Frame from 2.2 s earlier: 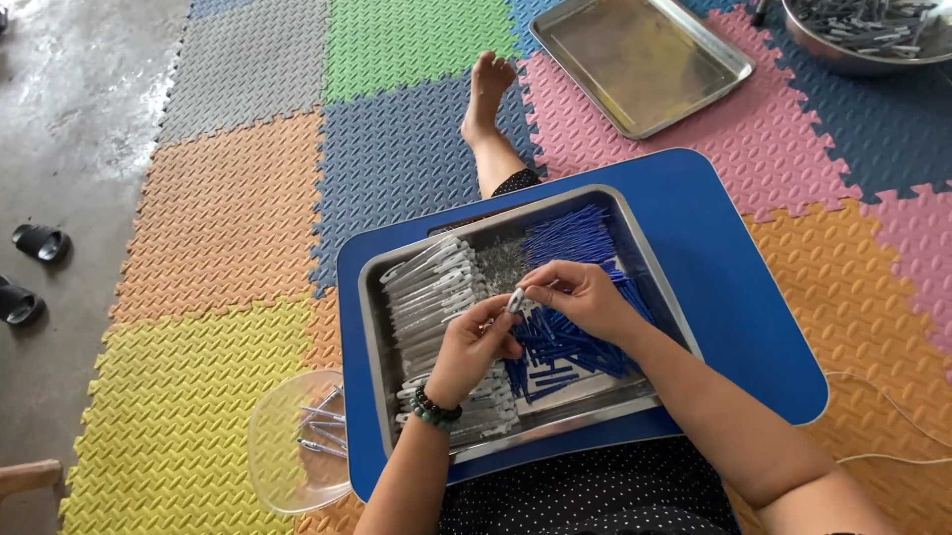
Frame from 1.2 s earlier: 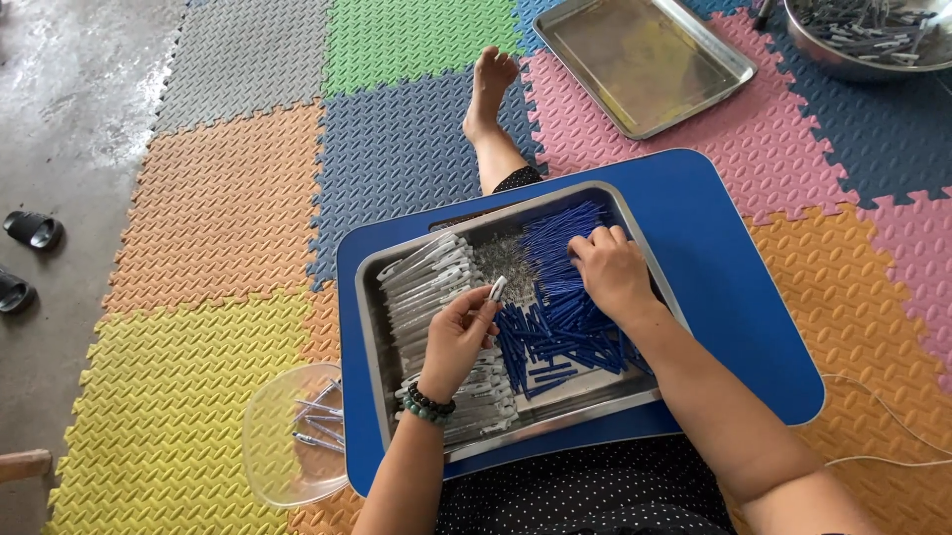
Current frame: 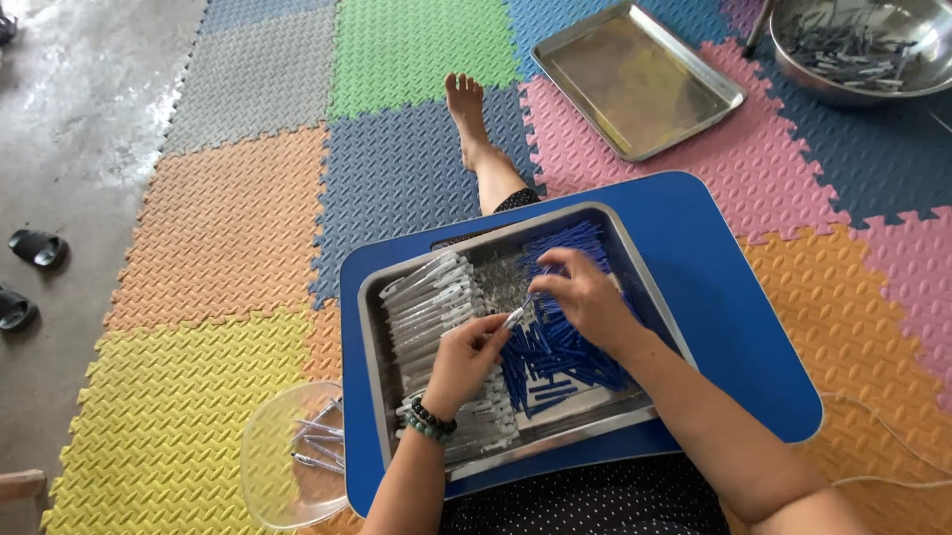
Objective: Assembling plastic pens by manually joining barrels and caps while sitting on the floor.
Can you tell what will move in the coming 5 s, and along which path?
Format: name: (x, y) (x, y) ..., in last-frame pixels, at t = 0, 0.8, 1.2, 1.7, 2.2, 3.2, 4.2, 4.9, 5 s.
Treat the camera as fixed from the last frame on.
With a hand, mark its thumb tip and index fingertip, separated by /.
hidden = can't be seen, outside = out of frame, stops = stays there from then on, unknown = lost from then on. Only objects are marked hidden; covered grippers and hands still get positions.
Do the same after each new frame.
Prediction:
white and clear pen barrel: (510, 321) (483, 313) (509, 311) (509, 310) (512, 310) (515, 305) (366, 309) hidden hidden
left hand: (504, 333)/(508, 318) (482, 315)/(467, 274) (503, 325)/(506, 301) (499, 323)/(505, 304) (498, 322)/(504, 303) (497, 323)/(499, 313) (361, 343)/(356, 325) (417, 349)/(421, 340) (446, 346)/(442, 336)
right hand: (548, 285)/(527, 287) (538, 287)/(538, 278) (549, 274)/(551, 256) (553, 276)/(553, 259) (550, 278)/(551, 267) (548, 282)/(543, 279) (537, 312)/(532, 305) (528, 314)/(537, 319) (533, 310)/(542, 318)

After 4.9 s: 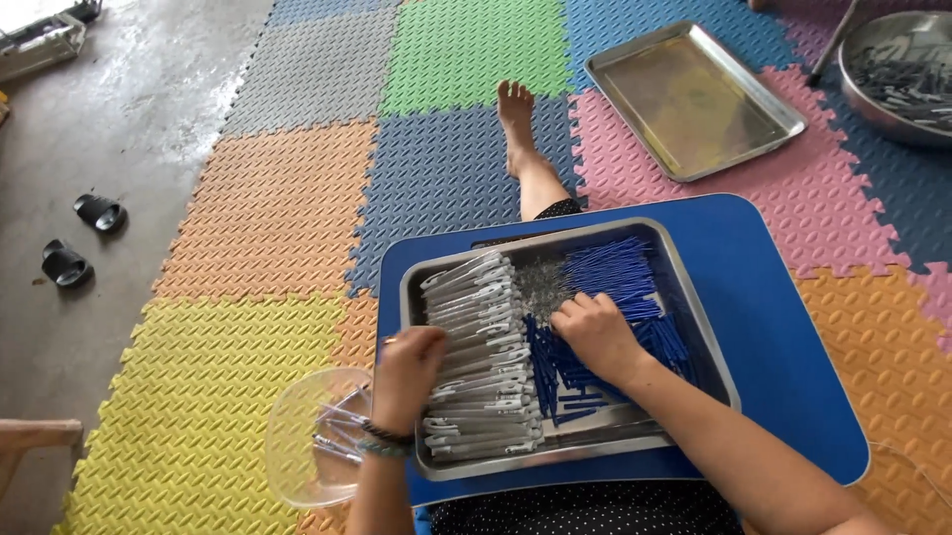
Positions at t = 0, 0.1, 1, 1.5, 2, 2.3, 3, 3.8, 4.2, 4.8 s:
white and clear pen barrel: hidden hidden (529, 299) (532, 308) (532, 309) (535, 313) (521, 309) (538, 313) stops
left hand: (443, 344)/(448, 336) (471, 344)/(468, 333) (517, 319)/(524, 306) (516, 327)/(525, 313) (518, 329)/(525, 315) (521, 332)/(530, 317) (514, 323)/(524, 309) (527, 333)/(532, 316) stops
right hand: (554, 319)/(563, 325) (559, 315)/(568, 324) (566, 303)/(562, 285) (565, 302)/(565, 290) (562, 306)/(562, 290) (567, 293)/(568, 276) (588, 283)/(584, 280) (568, 298)/(560, 289) (566, 308)/(559, 304) (570, 312)/(554, 302)

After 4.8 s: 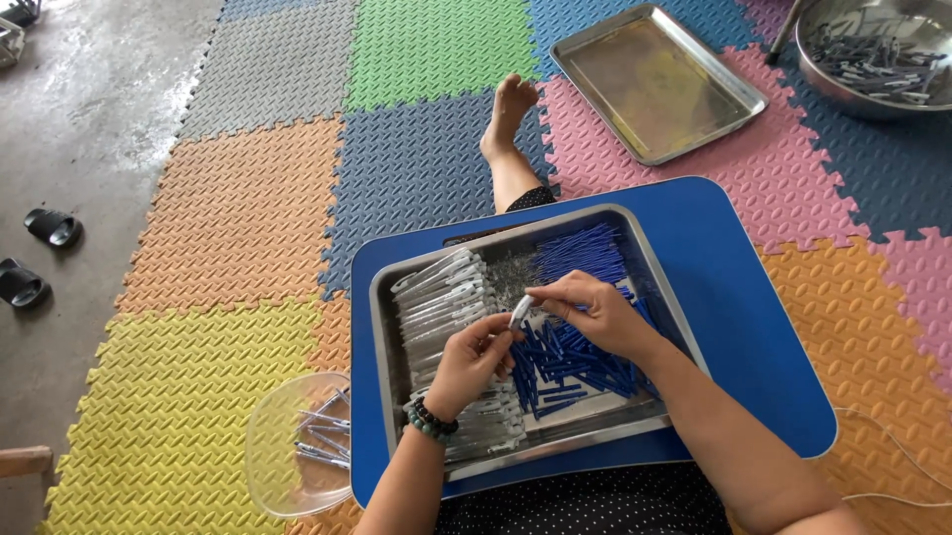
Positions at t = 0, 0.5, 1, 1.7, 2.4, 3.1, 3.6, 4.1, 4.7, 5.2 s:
white and clear pen barrel: (518, 314) (487, 298) (503, 306) (517, 314) (502, 306) (514, 315) (519, 321) stops
thin blue ink refill: hidden (589, 281) (542, 285) hidden hidden hidden hidden hidden hidden hidden
left hand: (505, 335)/(513, 318) (480, 319)/(486, 301) (490, 325)/(498, 304) (500, 332)/(510, 312) (491, 326)/(498, 309) (498, 335)/(508, 316) (502, 337)/(515, 319) (506, 341)/(513, 322) stops
right hand: (547, 306)/(532, 298) (590, 287)/(591, 282) (560, 281)/(549, 282) (546, 290)/(530, 274) (545, 302)/(542, 298) (544, 311)/(536, 281) (557, 286)/(560, 272) (555, 289)/(554, 280) (542, 304)/(539, 302) (540, 306)/(537, 305)

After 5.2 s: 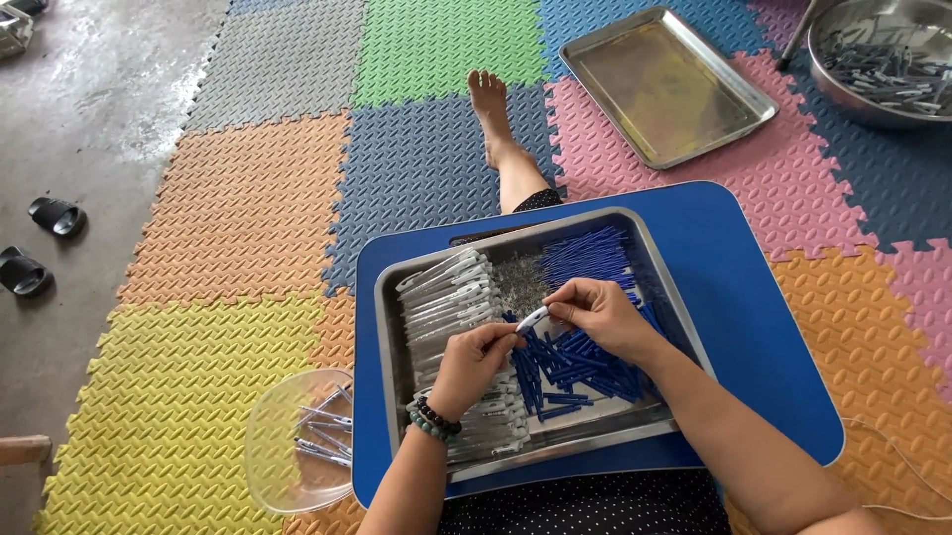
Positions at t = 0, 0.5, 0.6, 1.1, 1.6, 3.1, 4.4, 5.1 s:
white and clear pen barrel: (528, 321) (526, 314) (513, 304) (423, 291) (335, 426) hidden hidden hidden
white and clear pen barrel: hidden hidden hidden hidden hidden (515, 310) (496, 298) (521, 319)
left hand: (511, 336)/(521, 328) (511, 332)/(519, 322) (499, 326)/(507, 313) (425, 315)/(426, 298) (327, 414)/(314, 398) (502, 329)/(510, 309) (489, 322)/(490, 304) (507, 337)/(512, 320)
right hand: (548, 306)/(545, 305) (551, 294)/(541, 294) (550, 297)/(543, 293) (549, 323)/(551, 321) (560, 303)/(553, 282) (555, 292)/(558, 283) (544, 321)/(538, 320) (578, 279)/(601, 228)

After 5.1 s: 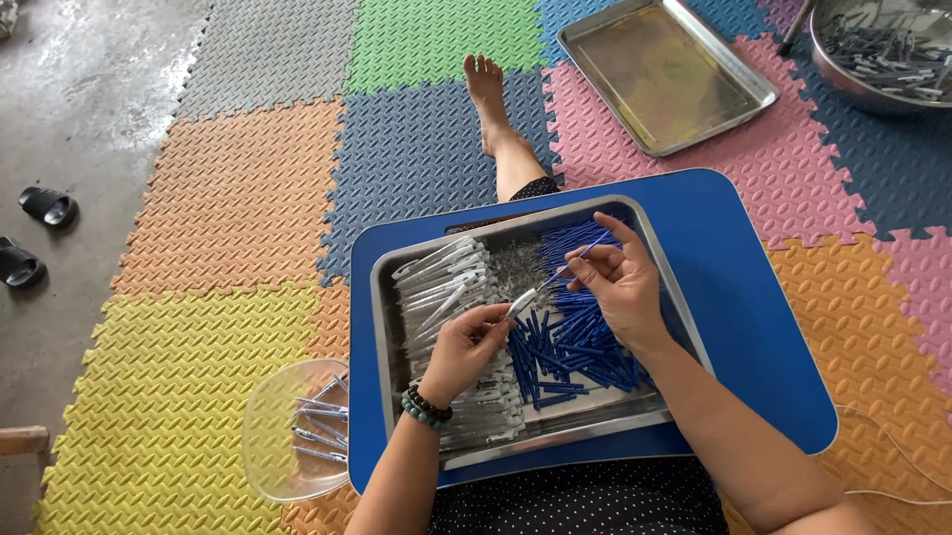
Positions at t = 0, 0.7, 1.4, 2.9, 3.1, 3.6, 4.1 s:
white and clear pen barrel: (518, 306) (482, 291) (521, 308) (526, 308) (526, 307) (525, 311) (526, 315)
left hand: (504, 325)/(509, 307) (478, 317)/(481, 295) (503, 329)/(512, 312) (509, 329)/(512, 315) (508, 327)/(512, 316) (508, 327)/(514, 316) (508, 337)/(515, 325)
right hand: (575, 265)/(598, 214) (540, 342)/(537, 335) (559, 283)/(561, 254) (554, 285)/(553, 282) (552, 290)/(548, 287) (545, 295)/(540, 293) (546, 298)/(541, 301)

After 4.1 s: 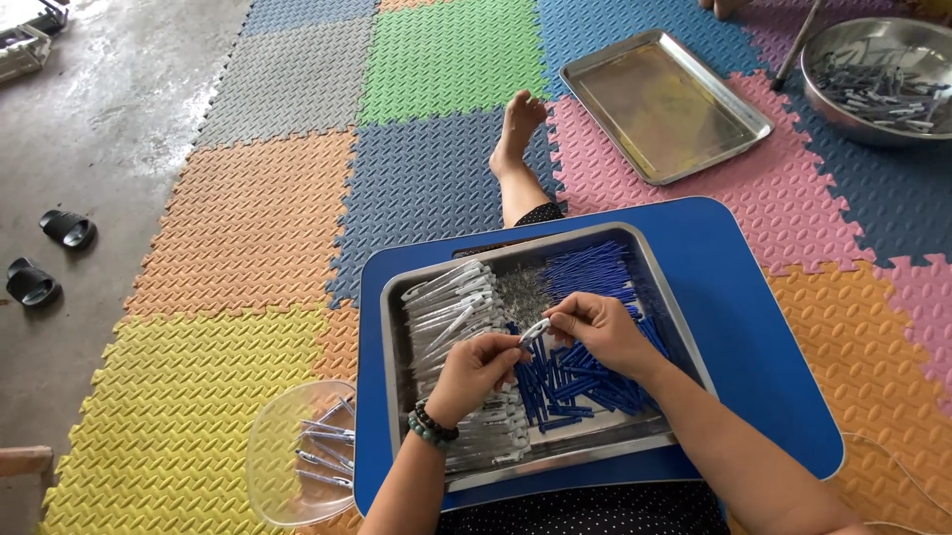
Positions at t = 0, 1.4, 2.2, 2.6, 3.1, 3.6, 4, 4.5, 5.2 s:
white and clear pen barrel: (531, 333) (332, 433) hidden hidden hidden hidden hidden hidden hidden
white and clear pen barrel: hidden hidden hidden (481, 298) (512, 323) (522, 330) (524, 330) (499, 321) (508, 317)
left hand: (514, 354)/(520, 342) (330, 442)/(324, 421) (448, 334)/(452, 323) (476, 320)/(480, 297) (495, 339)/(509, 323) (503, 345)/(521, 328) (504, 344)/(521, 327) (495, 335)/(504, 317) (492, 337)/(504, 317)
right hand: (550, 316)/(546, 319) (558, 327)/(561, 322) (550, 316)/(551, 320) (536, 318)/(541, 313) (547, 316)/(547, 305) (545, 310)/(550, 302) (545, 311)/(550, 304) (587, 281)/(594, 270) (586, 304)/(586, 298)

